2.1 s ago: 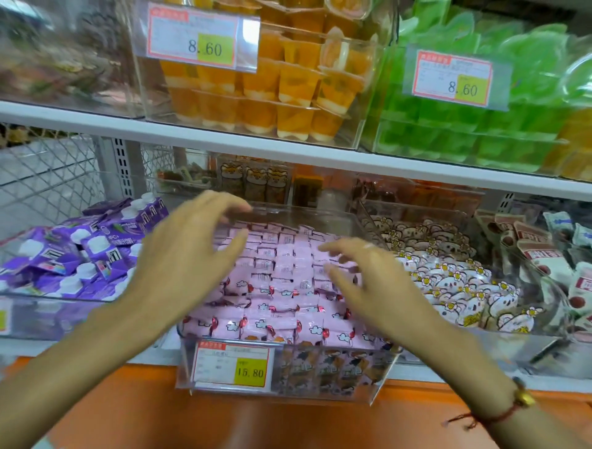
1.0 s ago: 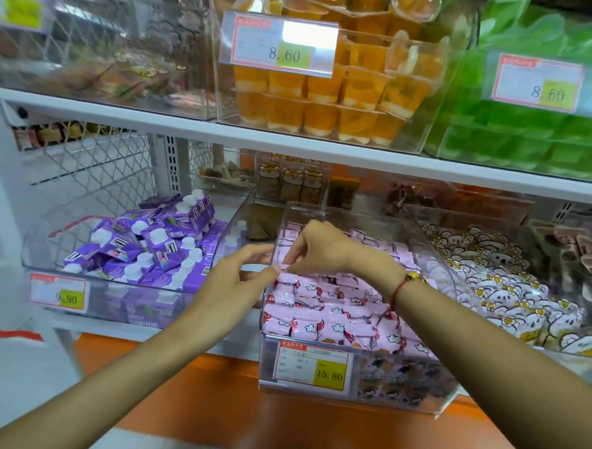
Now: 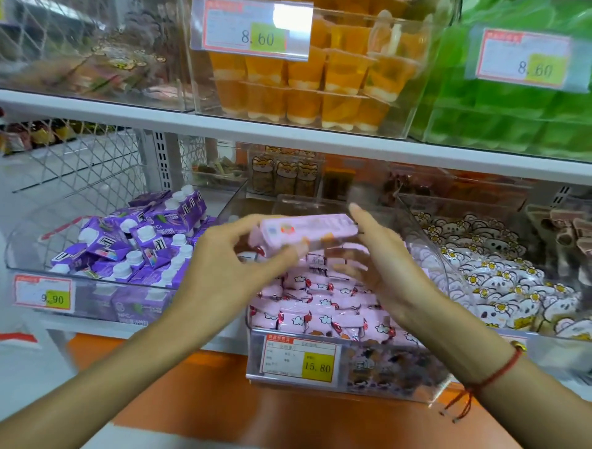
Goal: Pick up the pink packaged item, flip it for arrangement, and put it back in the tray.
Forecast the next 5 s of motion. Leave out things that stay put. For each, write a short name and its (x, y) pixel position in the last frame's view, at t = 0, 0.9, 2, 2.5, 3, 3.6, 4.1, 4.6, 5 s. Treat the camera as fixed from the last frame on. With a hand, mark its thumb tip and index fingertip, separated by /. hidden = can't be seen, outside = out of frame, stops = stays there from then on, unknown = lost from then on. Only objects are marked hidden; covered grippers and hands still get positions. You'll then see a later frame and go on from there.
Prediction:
pink wrapped snack bar: hidden hidden hidden (297, 263) (293, 225) (329, 206) (330, 212) (325, 218) (305, 226)
left hand: (303, 248)/(302, 225) (267, 264)/(272, 236) (302, 261)/(310, 256) (301, 250)/(298, 254) (275, 187)/(275, 193) (299, 197)/(298, 174) (306, 211)/(291, 197) (329, 232)/(335, 181) (311, 240)/(308, 210)
right hand: (347, 206)/(329, 221) (299, 225)/(330, 200) (313, 269)/(301, 255) (307, 286)/(290, 277) (306, 280)/(291, 275) (331, 218)/(329, 226) (356, 205)/(338, 211) (324, 224)/(338, 200) (308, 282)/(299, 273)

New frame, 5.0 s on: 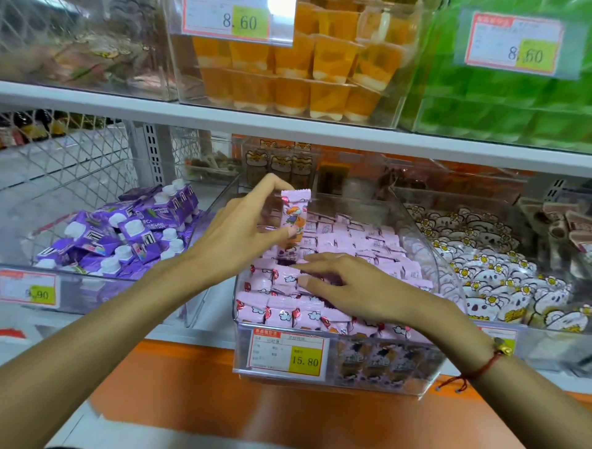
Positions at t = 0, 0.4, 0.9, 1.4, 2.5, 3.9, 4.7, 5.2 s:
pink wrapped snack bar: (293, 218) (277, 235) hidden hidden hidden hidden hidden hidden
pink wrapped snack bar: hidden hidden hidden (309, 261) (319, 212) (325, 242) hidden hidden
left hand: (299, 233)/(296, 202) (283, 241)/(272, 220) (295, 256)/(301, 255) (312, 264)/(313, 257) (273, 186)/(282, 182) (323, 251)/(337, 216) (310, 257)/(311, 259) (309, 263)/(309, 252)
right hand: (297, 276)/(289, 267) (297, 278)/(289, 263) (328, 252)/(316, 254) (315, 291)/(301, 272) (327, 228)/(328, 209) (333, 271)/(324, 261) (331, 271)/(323, 263) (323, 276)/(329, 255)

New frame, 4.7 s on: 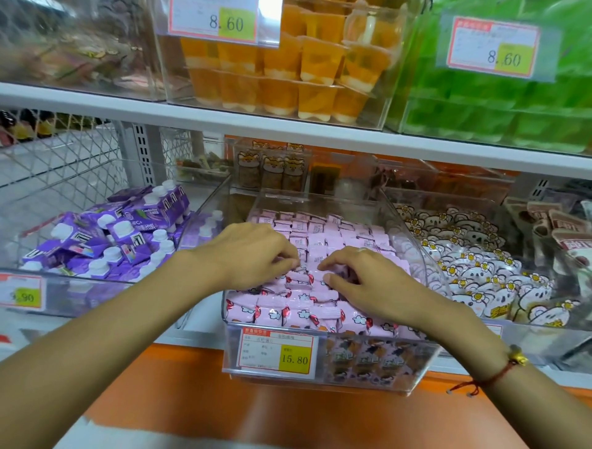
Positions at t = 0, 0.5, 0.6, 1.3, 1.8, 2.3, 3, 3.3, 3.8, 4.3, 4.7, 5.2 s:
pink wrapped snack bar: hidden hidden hidden (307, 262) (332, 209) (321, 204) (345, 196) (322, 230) (310, 261) hidden hidden hidden
pink wrapped snack bar: hidden hidden hidden hidden hidden hidden hidden hidden hidden hidden (327, 270) (332, 246)
left hand: (301, 256)/(301, 258) (300, 262)/(299, 252) (295, 261)/(300, 248) (301, 272)/(311, 265) (298, 267)/(314, 260) (306, 216)/(314, 192) (299, 227)/(304, 217) (306, 263)/(289, 253) (308, 261)/(298, 229) (314, 264)/(319, 263) (313, 267)/(320, 259) (320, 272)/(319, 260)
right hand: (321, 270)/(314, 262) (313, 275)/(320, 254) (311, 273)/(315, 254) (302, 260)/(303, 257) (372, 176)/(358, 182) (371, 180)/(349, 207) (336, 203)/(350, 185) (325, 225)/(348, 203) (309, 255)/(305, 242) (342, 234)/(329, 236) (326, 265)/(331, 264) (337, 217)/(334, 220)

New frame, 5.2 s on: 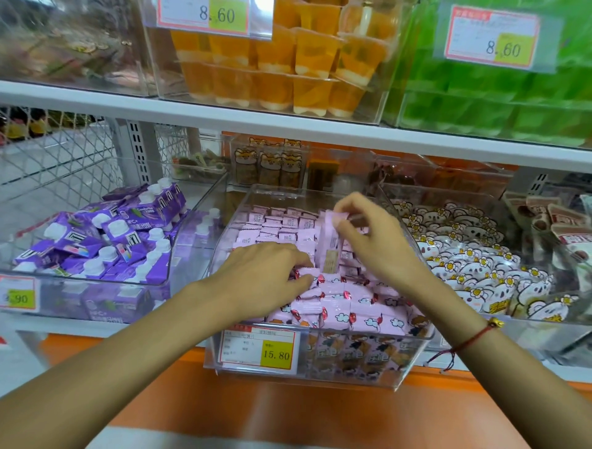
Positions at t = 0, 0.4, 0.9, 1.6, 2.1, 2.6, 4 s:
pink wrapped snack bar: (329, 243) (342, 217) (323, 222) (353, 215) (335, 248) hidden hidden
left hand: (317, 270)/(317, 257) (338, 266)/(326, 194) (300, 206)/(311, 218) (307, 261)/(313, 257) (303, 263)/(313, 253) (310, 247)/(325, 237) (335, 231)/(342, 209)
right hand: (335, 214)/(332, 217) (381, 189)/(375, 187) (338, 202)/(340, 169) (355, 200)/(381, 178) (328, 250)/(335, 226) (357, 229)/(342, 217) (382, 194)/(360, 202)

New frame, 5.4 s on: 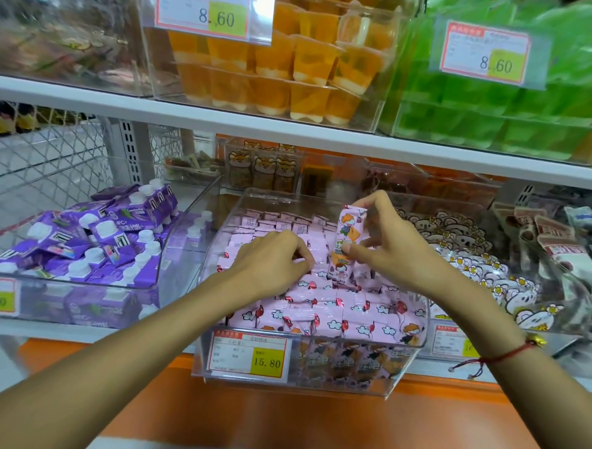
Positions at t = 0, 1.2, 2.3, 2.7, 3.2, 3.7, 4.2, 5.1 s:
pink wrapped snack bar: hidden (358, 276) (365, 255) (363, 255) (346, 209) (357, 222) (390, 211) (354, 279)
left hand: (310, 258)/(314, 266) (343, 280)/(356, 271) (346, 289)/(363, 277) (369, 262)/(358, 230) (329, 192)/(329, 196) (355, 242)/(365, 208) (361, 247)/(345, 212) (344, 278)/(346, 268)
right hand: (341, 246)/(351, 216) (346, 262)/(346, 257) (363, 226)/(364, 226) (359, 235)/(361, 238) (355, 234)/(364, 191) (375, 193)/(361, 236) (397, 202)/(415, 181) (359, 260)/(340, 258)

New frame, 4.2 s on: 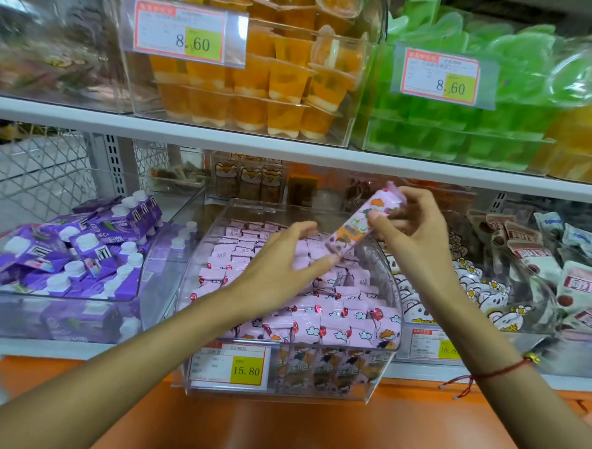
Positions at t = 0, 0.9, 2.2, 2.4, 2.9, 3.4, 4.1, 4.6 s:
pink wrapped snack bar: (364, 220) (333, 286) hidden hidden hidden hidden hidden hidden
pink wrapped snack bar: hidden hidden (375, 248) (388, 226) (339, 227) (340, 225) (366, 256) hidden
left hand: (337, 255)/(323, 222) (323, 285)/(325, 276) (352, 301)/(361, 289) (352, 277)/(345, 255) (325, 225)/(326, 233) (303, 192)/(328, 230) (334, 287)/(346, 275) (352, 279)/(363, 261)
right hand: (370, 211)/(387, 191) (338, 267)/(321, 265) (394, 207)/(389, 207) (427, 193)/(422, 196) (401, 211)/(383, 207) (334, 243)/(334, 210) (359, 263)/(366, 234) (385, 243)/(378, 237)

